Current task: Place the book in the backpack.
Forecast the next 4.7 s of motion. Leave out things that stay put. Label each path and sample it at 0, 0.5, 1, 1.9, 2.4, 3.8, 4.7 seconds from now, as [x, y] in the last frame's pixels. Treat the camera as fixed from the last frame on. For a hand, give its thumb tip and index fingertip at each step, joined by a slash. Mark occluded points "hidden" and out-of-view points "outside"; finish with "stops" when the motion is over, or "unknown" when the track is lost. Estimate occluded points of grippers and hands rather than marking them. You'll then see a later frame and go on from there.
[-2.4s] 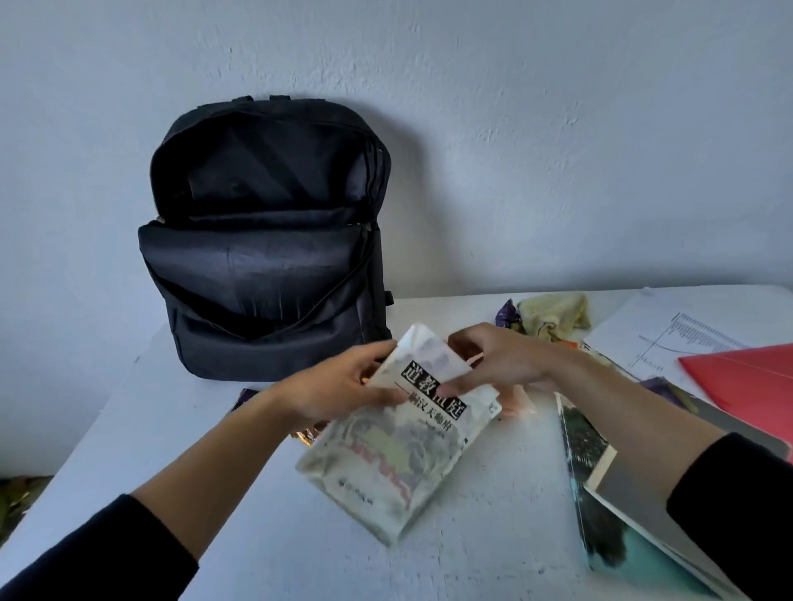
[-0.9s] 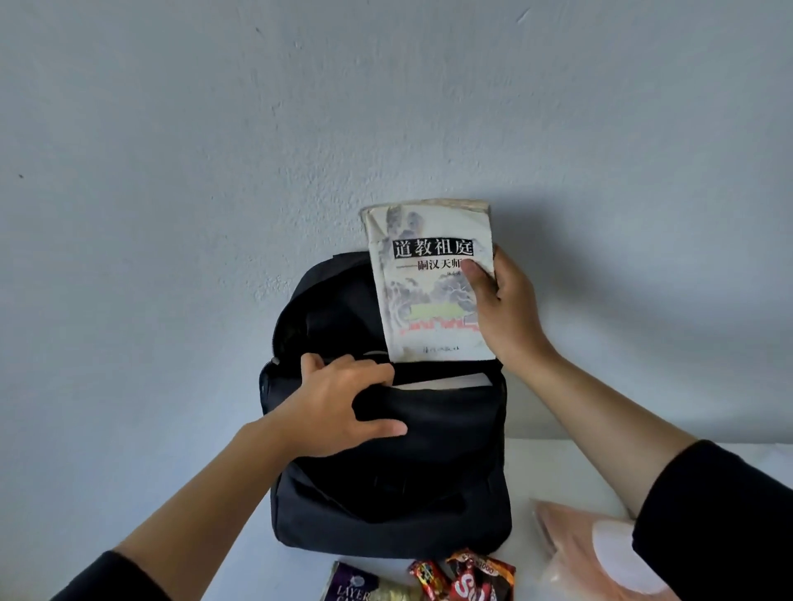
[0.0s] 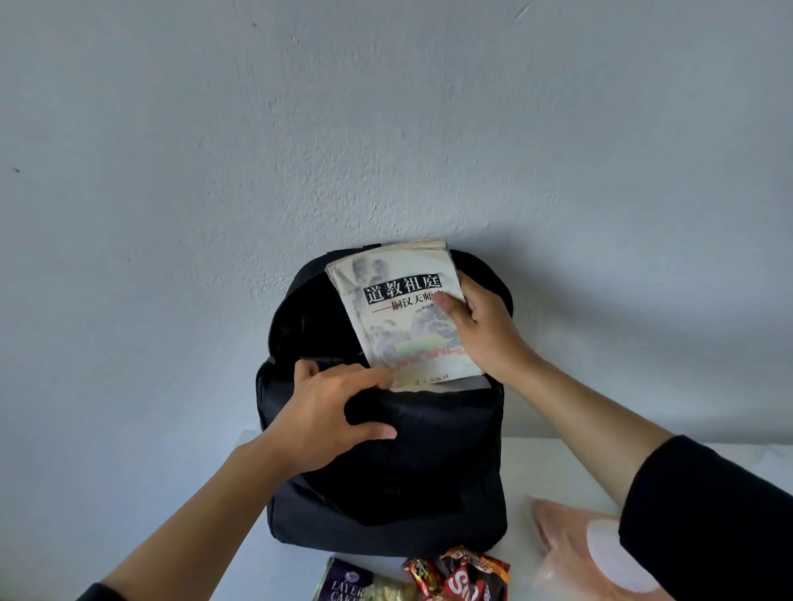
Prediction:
white paperback book: [406, 317] [389, 323] [429, 330] [437, 380] hidden hidden hidden
left hand: [397, 428]/[385, 390] [394, 434]/[386, 388] [392, 372]/[367, 316] [423, 375]/[415, 384] [598, 485]/[620, 489] outside outside
right hand: [438, 292]/[428, 280] [425, 306]/[416, 294] [458, 336]/[456, 296] [462, 368]/[464, 386] [647, 439]/[642, 450] outside outside

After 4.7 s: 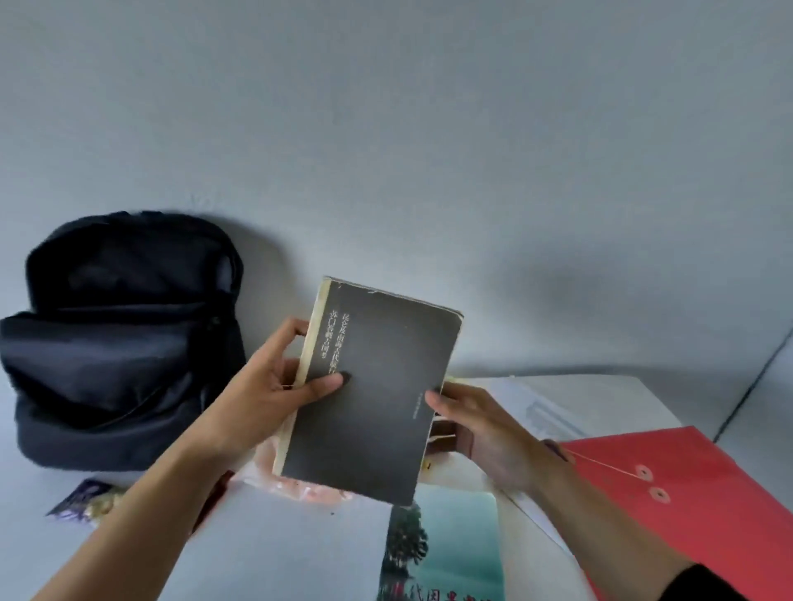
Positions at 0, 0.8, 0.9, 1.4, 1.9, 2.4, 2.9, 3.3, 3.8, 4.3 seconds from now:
dark gray book: [369, 390] [32, 214] [45, 223] [34, 258] [36, 267] [76, 293] [73, 305] hidden hidden hidden
teal book with tree cover: [444, 551] [444, 551] [444, 551] [444, 551] [444, 551] [444, 551] [444, 551] [444, 551] [444, 551] [431, 584]
left hand: [337, 385]/[325, 353] [129, 333]/[139, 319] [121, 336]/[133, 321] [70, 295]/[91, 311] [105, 309]/[88, 241] [112, 299]/[122, 300] [131, 310]/[137, 334] [221, 352]/[240, 360] [403, 510]/[411, 466] [409, 512]/[402, 463]
right hand: [421, 399]/[406, 399] [164, 241]/[160, 230] [170, 246]/[170, 232] [157, 283]/[147, 268] [176, 283]/[174, 229] [185, 300]/[188, 300] [174, 298]/[186, 312] [291, 318]/[294, 325] [415, 512]/[426, 458] [418, 523]/[427, 467]

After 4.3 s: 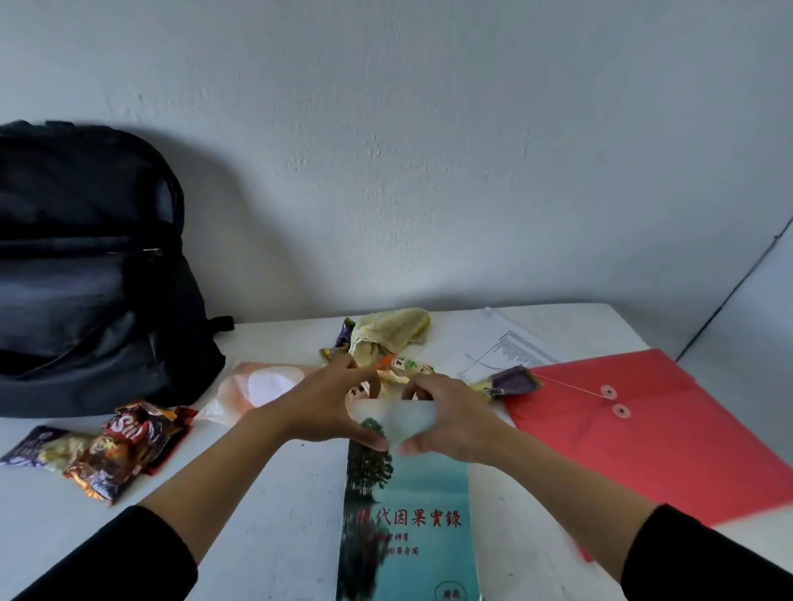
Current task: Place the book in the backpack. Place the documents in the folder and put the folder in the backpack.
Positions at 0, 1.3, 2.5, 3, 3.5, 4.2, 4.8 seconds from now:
teal book with tree cover: [409, 511] [5, 134] outside [52, 239] [48, 249] hidden hidden
left hand: [386, 446]/[380, 400] [41, 234]/[74, 228] outside [46, 242]/[33, 238] [22, 240]/[54, 272] [93, 268]/[105, 253] [368, 351]/[368, 348]
right hand: [395, 456]/[405, 403] [78, 129]/[88, 117] [46, 165]/[65, 168] [120, 238]/[117, 238] [97, 240]/[130, 262] [121, 245]/[118, 250] [420, 323]/[413, 340]

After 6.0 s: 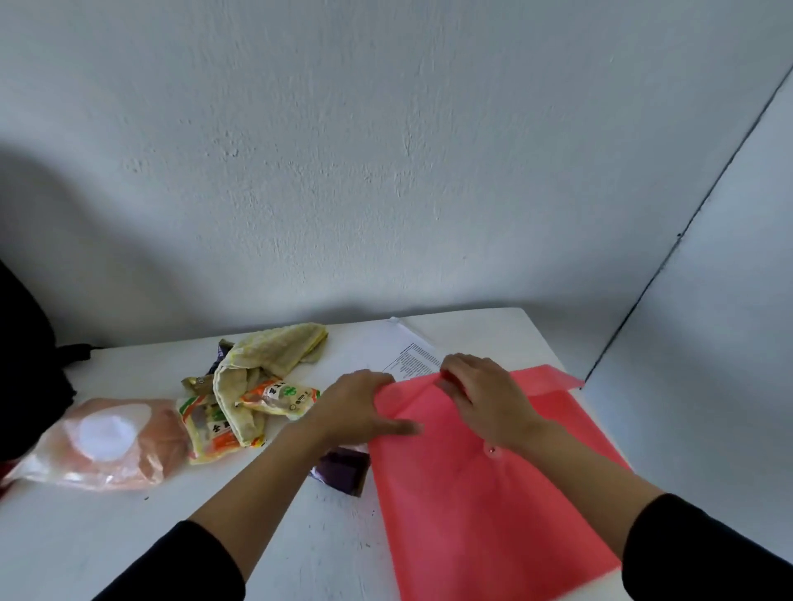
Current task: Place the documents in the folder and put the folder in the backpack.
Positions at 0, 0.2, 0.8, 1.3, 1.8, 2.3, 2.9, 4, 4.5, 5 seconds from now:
red plastic envelope folder: [496, 496] [472, 481] [301, 453] [170, 465] [138, 476] [159, 447] stops
stack of printed documents: [399, 356] [399, 356] [399, 356] [399, 356] [399, 356] [431, 427] [417, 393] [371, 348] [361, 309] [330, 311]
left hand: [425, 426]/[396, 405] [397, 373]/[397, 367] [291, 334]/[288, 334] [276, 345]/[233, 285] [297, 409]/[296, 354] [319, 428]/[316, 377] [304, 422]/[304, 359] [336, 353]/[348, 348] [296, 366]/[318, 349] [297, 320]/[308, 311]
right hand: [437, 380]/[446, 383] [439, 332]/[454, 337] [386, 323]/[384, 345] [306, 368]/[301, 390] [386, 346]/[393, 350] [409, 392]/[450, 366] [421, 328]/[417, 323] [366, 325]/[338, 308] [400, 307]/[387, 312] [377, 303]/[376, 288]

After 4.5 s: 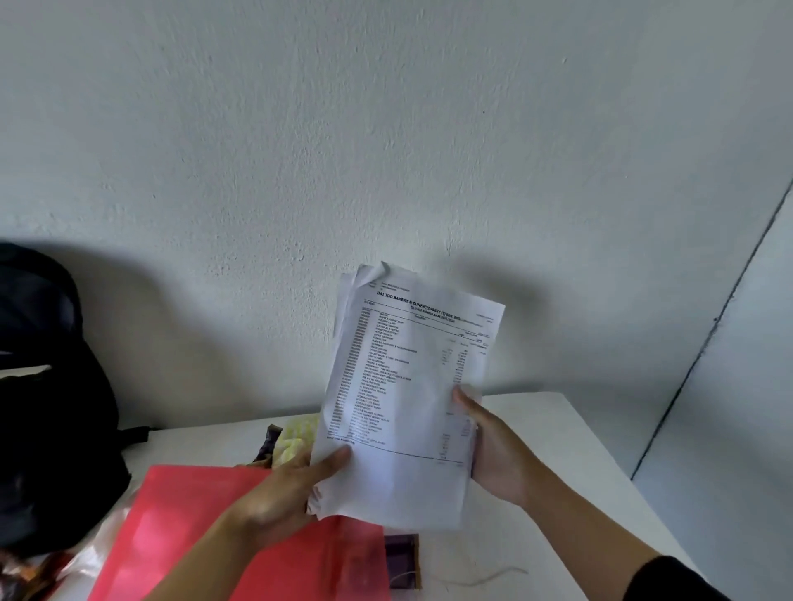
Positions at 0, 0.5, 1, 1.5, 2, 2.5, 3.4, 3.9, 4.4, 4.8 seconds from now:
red plastic envelope folder: [242, 551] [242, 551] [242, 551] [242, 551] [242, 551] [242, 551] [242, 551] [242, 551] [242, 551] outside
stack of printed documents: [406, 397] [363, 388] [374, 362] [375, 377] [389, 384] [389, 440] [408, 575] [436, 591] outside [437, 582]
left hand: [348, 457]/[368, 438] [351, 410]/[358, 399] [359, 421]/[362, 413] [377, 411]/[370, 394] [355, 342]/[346, 320] [326, 322]/[349, 329] [344, 561]/[303, 548] [348, 521]/[299, 540] [358, 507]/[339, 454] [353, 473]/[315, 481]
right hand: [447, 397]/[432, 399] [425, 393]/[424, 378] [433, 398]/[428, 380] [436, 399]/[436, 387] [444, 398]/[441, 385] [444, 402]/[442, 393] [441, 413]/[431, 408] [466, 419]/[459, 421] [464, 426]/[452, 419] [463, 422]/[459, 424]

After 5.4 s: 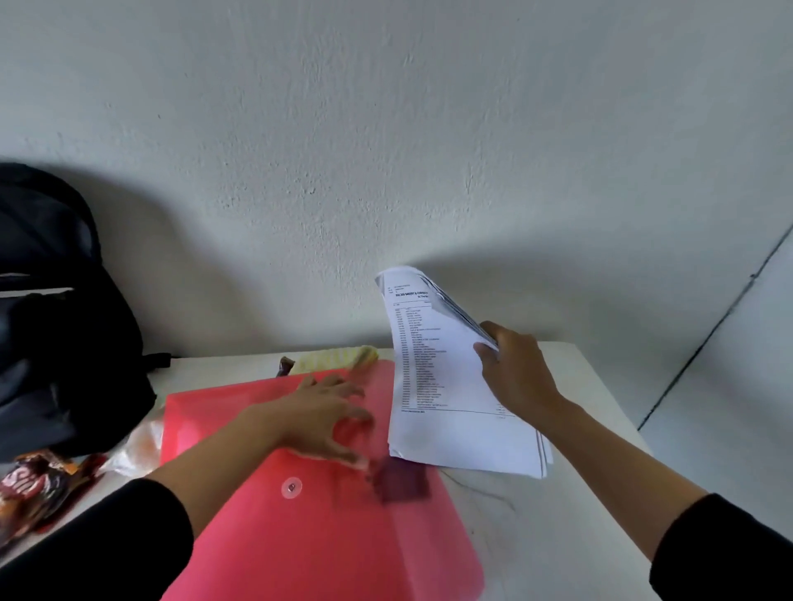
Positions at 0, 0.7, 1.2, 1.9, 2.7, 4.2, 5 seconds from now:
red plastic envelope folder: [304, 489] [292, 473] [314, 465] [329, 455] [370, 421] [397, 350] [384, 355]
stack of printed documents: [455, 382] [443, 392] [449, 415] [429, 404] [391, 415] [408, 366] [399, 376]
left hand: [362, 464]/[373, 419] [358, 423]/[350, 381] [391, 408]/[379, 370] [367, 318]/[347, 319] [387, 295]/[379, 295] [297, 229]/[329, 242] [279, 320]/[340, 294]
right hand: [480, 343]/[479, 348] [471, 348]/[466, 348] [449, 370]/[451, 353] [452, 356]/[449, 327] [429, 321]/[409, 318] [399, 321]/[391, 292] [468, 266]/[477, 267]

